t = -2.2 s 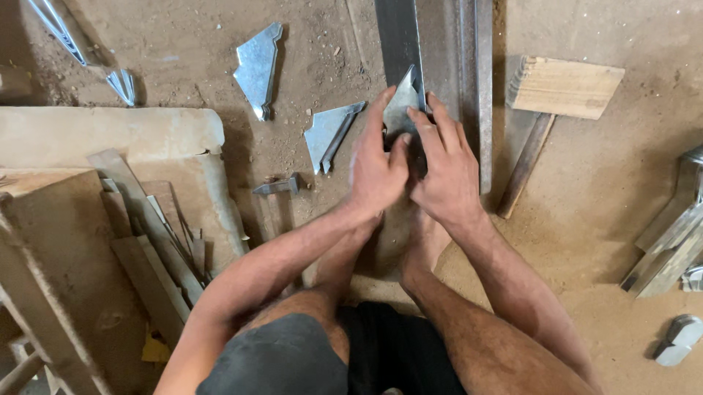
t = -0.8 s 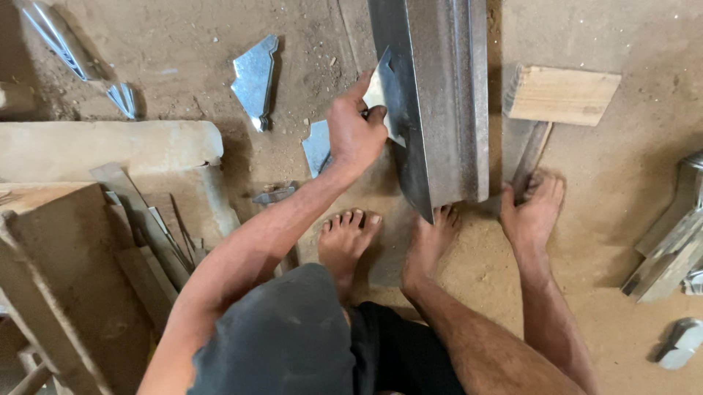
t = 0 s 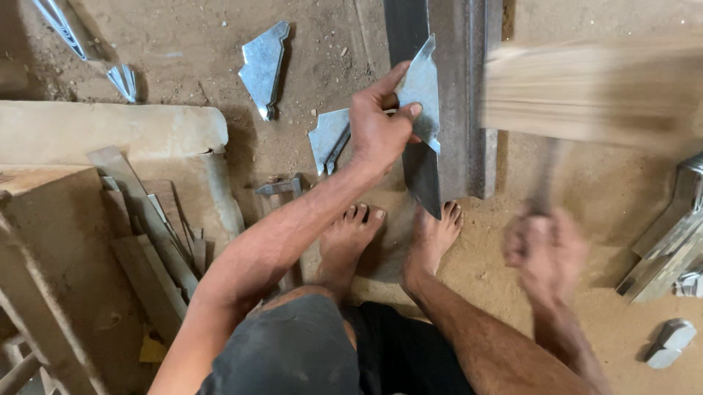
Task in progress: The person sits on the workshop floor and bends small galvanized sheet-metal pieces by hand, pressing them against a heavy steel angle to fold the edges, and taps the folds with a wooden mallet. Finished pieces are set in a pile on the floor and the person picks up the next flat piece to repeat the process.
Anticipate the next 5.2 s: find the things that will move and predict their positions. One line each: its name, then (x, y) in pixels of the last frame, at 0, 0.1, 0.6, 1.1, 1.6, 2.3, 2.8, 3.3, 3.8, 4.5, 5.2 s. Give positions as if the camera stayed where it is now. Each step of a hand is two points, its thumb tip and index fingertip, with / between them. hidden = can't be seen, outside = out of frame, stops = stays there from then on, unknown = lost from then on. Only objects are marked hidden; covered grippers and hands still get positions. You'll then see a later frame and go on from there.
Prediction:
wooden mallet: (577, 110) (584, 112) (622, 122) (514, 90) (557, 84) (559, 114) (560, 134) (627, 87) hidden hidden hidden
left hand: (417, 109)/(407, 62) (419, 108)/(408, 62) (419, 106)/(408, 62) (419, 107)/(409, 65) (423, 108)/(414, 66) (424, 105)/(415, 67) (424, 104)/(415, 68) (422, 102)/(415, 70) (429, 96)/(423, 79) (430, 97)/(421, 81) (435, 94)/(423, 80)
right hand: (536, 222)/(524, 221) (601, 241)/(583, 231) (539, 198)/(525, 203) (519, 182)/(498, 192) (545, 186)/(539, 183) (552, 220)/(553, 210) (546, 190)/(536, 192) (554, 188)/(534, 206) (667, 264)/(630, 247) (674, 229)/(621, 221) (614, 177)/(579, 187)

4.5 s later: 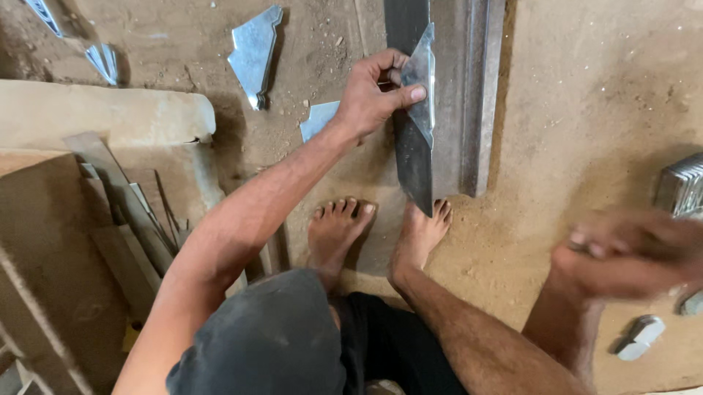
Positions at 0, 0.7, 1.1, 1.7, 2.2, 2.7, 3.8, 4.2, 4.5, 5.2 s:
wooden mallet: hidden hidden hidden (591, 66) (674, 229) (570, 94) (565, 99) stops
triangular galvanized sheet-metal piece: (421, 84) (421, 81) (423, 80) (423, 80) (423, 86) (425, 87) (411, 84) (317, 118) stops
left hand: (424, 92)/(416, 75) (430, 89)/(418, 73) (429, 92)/(406, 57) (431, 93)/(406, 55) (429, 103)/(405, 54) (433, 109)/(406, 55) (413, 108)/(392, 62) (317, 154)/(303, 119) (296, 197)/(287, 175) (359, 193)/(352, 186)
right hand: (653, 234)/(604, 224) (600, 180)/(566, 189) (630, 214)/(620, 218) (536, 167)/(524, 172) (648, 223)/(599, 203) (544, 182)/(513, 194) (528, 187)/(549, 178) (521, 176)/(543, 174) (520, 167)/(543, 169) (520, 165)/(547, 165)

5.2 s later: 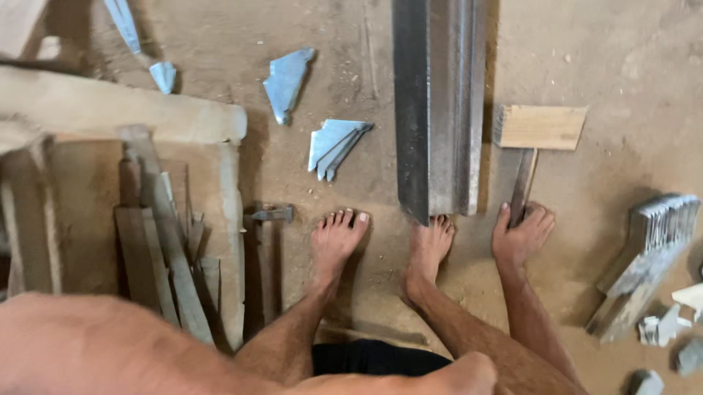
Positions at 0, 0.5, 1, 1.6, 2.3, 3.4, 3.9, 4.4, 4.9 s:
triangular galvanized sheet-metal piece: hidden hidden (290, 69) (293, 73) (412, 216) (287, 75) (290, 70) (298, 68) (300, 68)
left hand: (360, 218)/(354, 213) (429, 199)/(458, 179) (299, 69)/(278, 24) (288, 69)/(282, 45) (408, 243)/(426, 192) (289, 81)/(266, 54) (294, 90)/(276, 55) (293, 88)/(289, 52) (292, 88)/(291, 53)
right hand: (506, 204)/(530, 206) (495, 194)/(515, 195) (484, 185)/(503, 190) (504, 200)/(532, 199) (406, 220)/(413, 175) (424, 203)/(431, 171) (426, 202)/(430, 176) (426, 201)/(429, 177) (421, 207)/(423, 186)

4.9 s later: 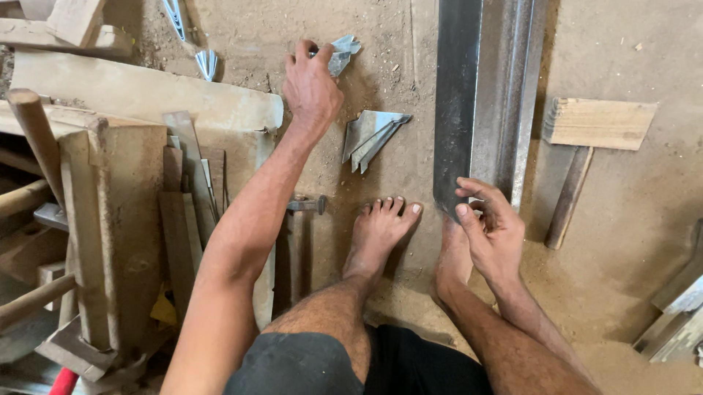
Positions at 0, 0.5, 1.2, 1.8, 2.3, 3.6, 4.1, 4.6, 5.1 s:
wooden mallet: (593, 138) (593, 138) (593, 138) (593, 138) (593, 138) (593, 138) (593, 138) (609, 147) (573, 157)
triangular galvanized sheet-metal piece: (339, 58) (341, 53) (431, 127) (444, 135) (441, 131) (454, 182) (419, 103) (426, 104) (457, 117)
left hand: (330, 79)/(332, 43) (327, 57)/(324, 39) (431, 131)/(423, 97) (443, 137)/(435, 102) (434, 151)/(433, 108) (437, 186)/(465, 157) (418, 127)/(414, 91) (423, 115)/(423, 76) (450, 128)/(449, 91)
right hand: (459, 208)/(462, 185) (444, 258)/(442, 245) (442, 260)/(438, 238) (463, 228)/(489, 181) (448, 180)/(457, 147) (452, 199)/(483, 128) (522, 174)/(566, 142) (583, 220)/(592, 215) (538, 237)/(521, 236)

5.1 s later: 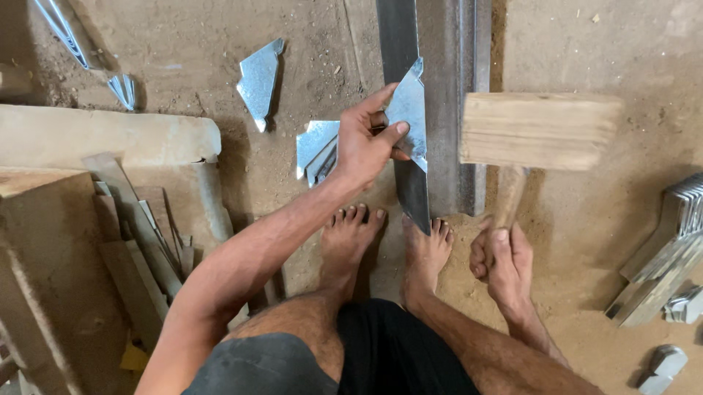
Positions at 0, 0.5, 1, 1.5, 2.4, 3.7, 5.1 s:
wooden mallet: (533, 143) (546, 137) (560, 131) hidden hidden (528, 114) outside
left hand: (403, 126)/(397, 85) (408, 125)/(404, 83) (409, 121)/(402, 83) (411, 119)/(404, 82) (415, 114)/(408, 75) (411, 113)/(405, 81) (422, 108)/(416, 94)
right hand: (504, 229)/(488, 228) (674, 309)/(645, 282) (517, 208)/(499, 215) (639, 260)/(609, 247) (644, 245)/(613, 240) (522, 196)/(502, 207) (590, 213)/(552, 196)

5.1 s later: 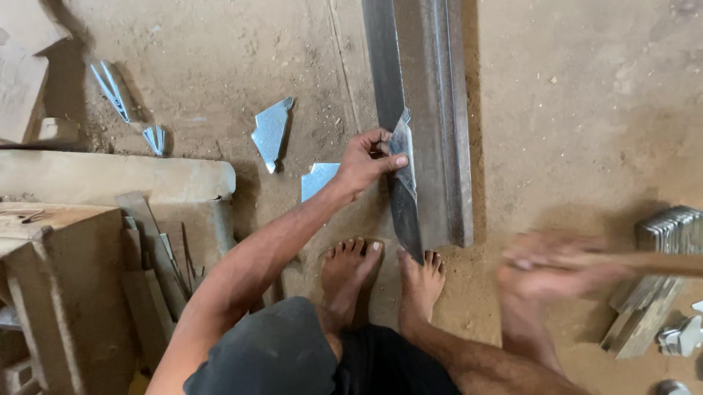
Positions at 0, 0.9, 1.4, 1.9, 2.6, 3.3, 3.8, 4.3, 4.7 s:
wooden mallet: (659, 264) (595, 177) (564, 135) (481, 155) (649, 235) (546, 175) stops
triangular galvanized sheet-metal piece: (403, 151) (406, 151) (406, 151) (407, 150) (409, 150) (414, 141) (344, 154) (336, 147) (315, 160)
triangular galvanized sheet-metal piece: hidden hidden hidden hidden hidden hidden (368, 159) (370, 162) (367, 141)
left hand: (411, 155)/(406, 143) (413, 155)/(394, 125) (413, 160)/(392, 127) (415, 157)/(394, 126) (416, 156)/(394, 125) (429, 155)/(399, 125) (350, 180)/(332, 148) (342, 149)/(347, 119) (282, 139)/(314, 126)
right hand: (560, 246)/(528, 231) (518, 243)/(503, 249) (523, 217)/(493, 235) (521, 220)/(494, 236) (554, 241)/(512, 248) (523, 234)/(541, 234) (514, 225)/(538, 218) (386, 220)/(388, 201) (372, 169)/(374, 156)

